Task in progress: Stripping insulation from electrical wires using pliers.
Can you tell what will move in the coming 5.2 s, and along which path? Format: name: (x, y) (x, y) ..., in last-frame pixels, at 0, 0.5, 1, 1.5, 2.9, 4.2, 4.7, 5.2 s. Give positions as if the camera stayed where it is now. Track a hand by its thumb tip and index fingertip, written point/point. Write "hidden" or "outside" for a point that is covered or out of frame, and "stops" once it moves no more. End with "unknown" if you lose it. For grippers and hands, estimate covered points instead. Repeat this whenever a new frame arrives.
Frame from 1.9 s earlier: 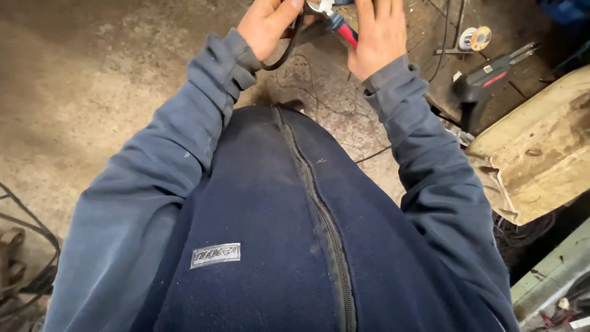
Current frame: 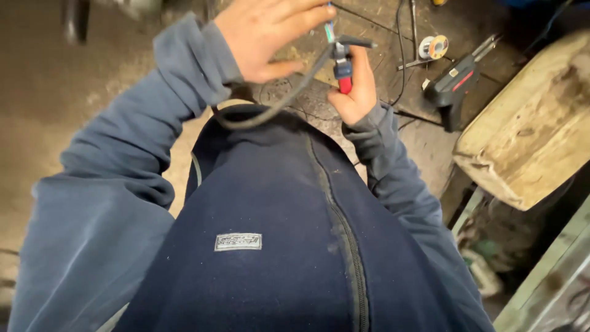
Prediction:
red and blue cutting pliers: (343, 68) (346, 97) (358, 91) (358, 95) (352, 110) (360, 111) (343, 94) (326, 140)
black three-core electrical cable: hidden (335, 94) (341, 89) (331, 91) (331, 125) (334, 112) (322, 88) (314, 111)
right hand: (338, 88)/(341, 46) (314, 119)/(330, 78) (351, 109)/(376, 58) (370, 120)/(370, 58) (331, 102)/(361, 83) (309, 141)/(310, 101) (303, 98)/(336, 79) (296, 122)/(324, 106)

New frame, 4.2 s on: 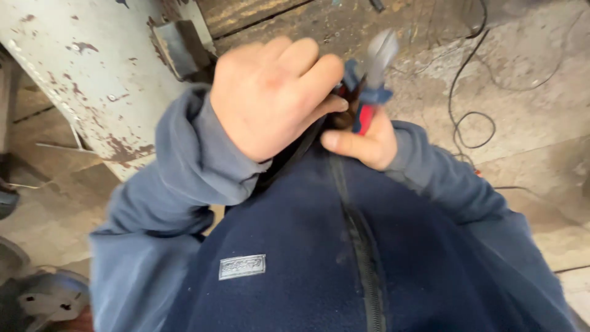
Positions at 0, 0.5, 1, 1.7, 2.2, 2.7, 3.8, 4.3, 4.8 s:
red and blue cutting pliers: (369, 88) (341, 77) (345, 138) (458, 123) (399, 36) (390, 33) (394, 19) outside hidden
black three-core electrical cable: (318, 124) (314, 85) (317, 113) (367, 60) (356, 26) (358, 14) (410, 60) (359, 72) (376, 85)
left hand: (338, 108)/(332, 78) (321, 50)/(304, 36) (331, 101)/(351, 93) (345, 60)/(370, 58) (347, 36)/(359, 38) (349, 32)/(363, 16) (407, 63)/(401, 69) (363, 81)/(359, 73) (367, 76)/(368, 68)
right hand: (329, 144)/(317, 97) (308, 98)/(334, 57) (318, 122)/(331, 97) (420, 114)/(443, 93) (409, 52)/outside (396, 64)/(419, 14) (378, 34)/(398, 10) (364, 89)/(369, 66) (419, 100)/(418, 93)

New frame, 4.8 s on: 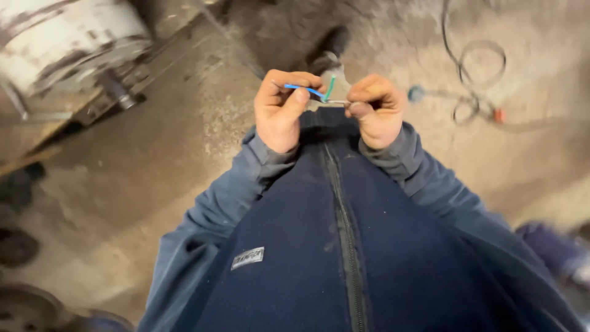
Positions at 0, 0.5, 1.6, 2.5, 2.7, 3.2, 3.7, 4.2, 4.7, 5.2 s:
red and blue cutting pliers: hidden hidden hidden (367, 124) (371, 122) (381, 103) (379, 105) (384, 107) (385, 116) (482, 118)
black three-core electrical cable: (318, 98) (327, 108) (354, 135) (337, 127) (342, 122) (343, 119) (340, 118) (346, 118) (348, 124) (278, 98)
left hand: (305, 92)/(305, 84) (333, 97)/(336, 114) (364, 125)/(359, 138) (358, 132)/(358, 131) (361, 130)/(362, 128) (366, 120)/(362, 126) (363, 120)/(361, 131) (368, 124)/(364, 127) (368, 129)/(368, 127) (309, 111)/(310, 114)
right hand: (363, 103)/(365, 96) (340, 139)/(350, 132) (391, 5)/(390, 9) (348, 126)/(366, 104) (353, 125)/(367, 105) (361, 97)/(378, 78) (356, 103)/(370, 82) (362, 105)/(377, 89) (369, 117)/(380, 98) (441, 129)/(462, 116)

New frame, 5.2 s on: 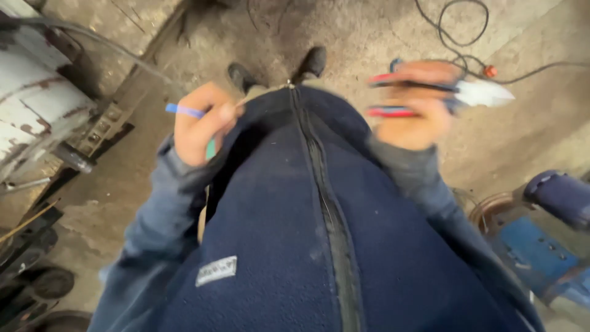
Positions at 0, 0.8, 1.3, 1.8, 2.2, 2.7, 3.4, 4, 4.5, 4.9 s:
red and blue cutting pliers: (442, 94) (300, 110) (301, 113) (285, 112) (282, 116) (286, 117) (297, 118) (377, 63) (346, 85) (325, 92)
black three-core electrical cable: (205, 118) (271, 142) (272, 143) (262, 148) (263, 149) (261, 148) (264, 149) (231, 147) (264, 108) (280, 89)
left hand: (244, 124)/(251, 124) (283, 126)/(288, 141) (287, 130)/(285, 140) (275, 133)/(282, 143) (273, 137)/(281, 148) (278, 142)/(278, 144) (278, 132)/(284, 144) (248, 139)/(254, 152) (265, 117)/(276, 70) (293, 92)/(292, 66)
right hand: (405, 106)/(426, 86) (307, 121)/(281, 90) (298, 125)/(288, 102) (277, 115)/(259, 91) (270, 118)/(257, 97) (282, 116)/(264, 94) (278, 138)/(281, 111) (360, 102)/(361, 94) (332, 113)/(323, 87) (320, 97)/(324, 58)

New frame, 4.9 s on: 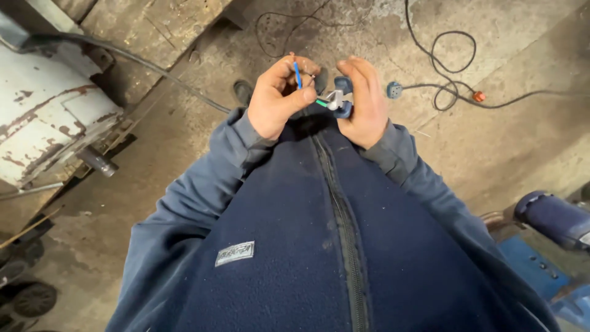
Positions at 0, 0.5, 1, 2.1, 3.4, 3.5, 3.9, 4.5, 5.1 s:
red and blue cutting pliers: (341, 97) (335, 88) (341, 96) (340, 91) (341, 113) (440, 79) (369, 58) hidden hidden
black three-core electrical cable: (301, 90) (301, 83) (304, 95) (301, 96) (311, 113) (259, 102) (280, 107) (285, 104) (318, 114)
left hand: (314, 93)/(313, 70) (313, 83)/(308, 70) (320, 103)/(321, 86) (316, 98)/(314, 109) (325, 118)/(325, 116) (278, 101)/(273, 111) (284, 106)/(289, 104) (291, 104)/(295, 98) (324, 119)/(323, 112)
right hand: (334, 102)/(343, 65) (334, 91)/(338, 57) (334, 91)/(340, 71) (325, 78)/(335, 63) (322, 115)/(333, 100) (385, 76)/(399, 75) (358, 66)/(352, 46) (314, 56)/(293, 41) (340, 119)/(341, 121)

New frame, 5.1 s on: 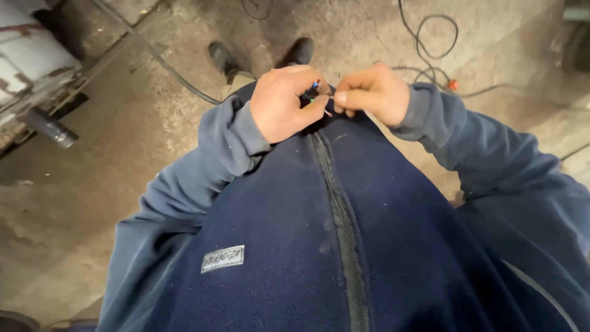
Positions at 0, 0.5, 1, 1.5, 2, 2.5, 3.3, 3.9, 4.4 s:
black three-core electrical cable: (317, 94) (312, 93) (312, 96) (314, 98) (322, 87) (322, 92) (325, 86) (318, 81) (321, 99)
left hand: (325, 101)/(324, 93) (320, 100)/(319, 94) (320, 98)/(321, 91) (324, 103)/(323, 95) (334, 91)/(332, 84) (332, 95)/(332, 85) (336, 91)/(337, 80) (327, 84)/(328, 74) (326, 91)/(328, 95)
right hand: (340, 100)/(341, 102) (343, 95)/(341, 83) (361, 85)/(359, 111) (338, 103)/(341, 99) (357, 108)/(363, 107) (340, 103)/(339, 106) (349, 98)/(348, 103) (344, 96)/(350, 90) (362, 99)/(356, 118)

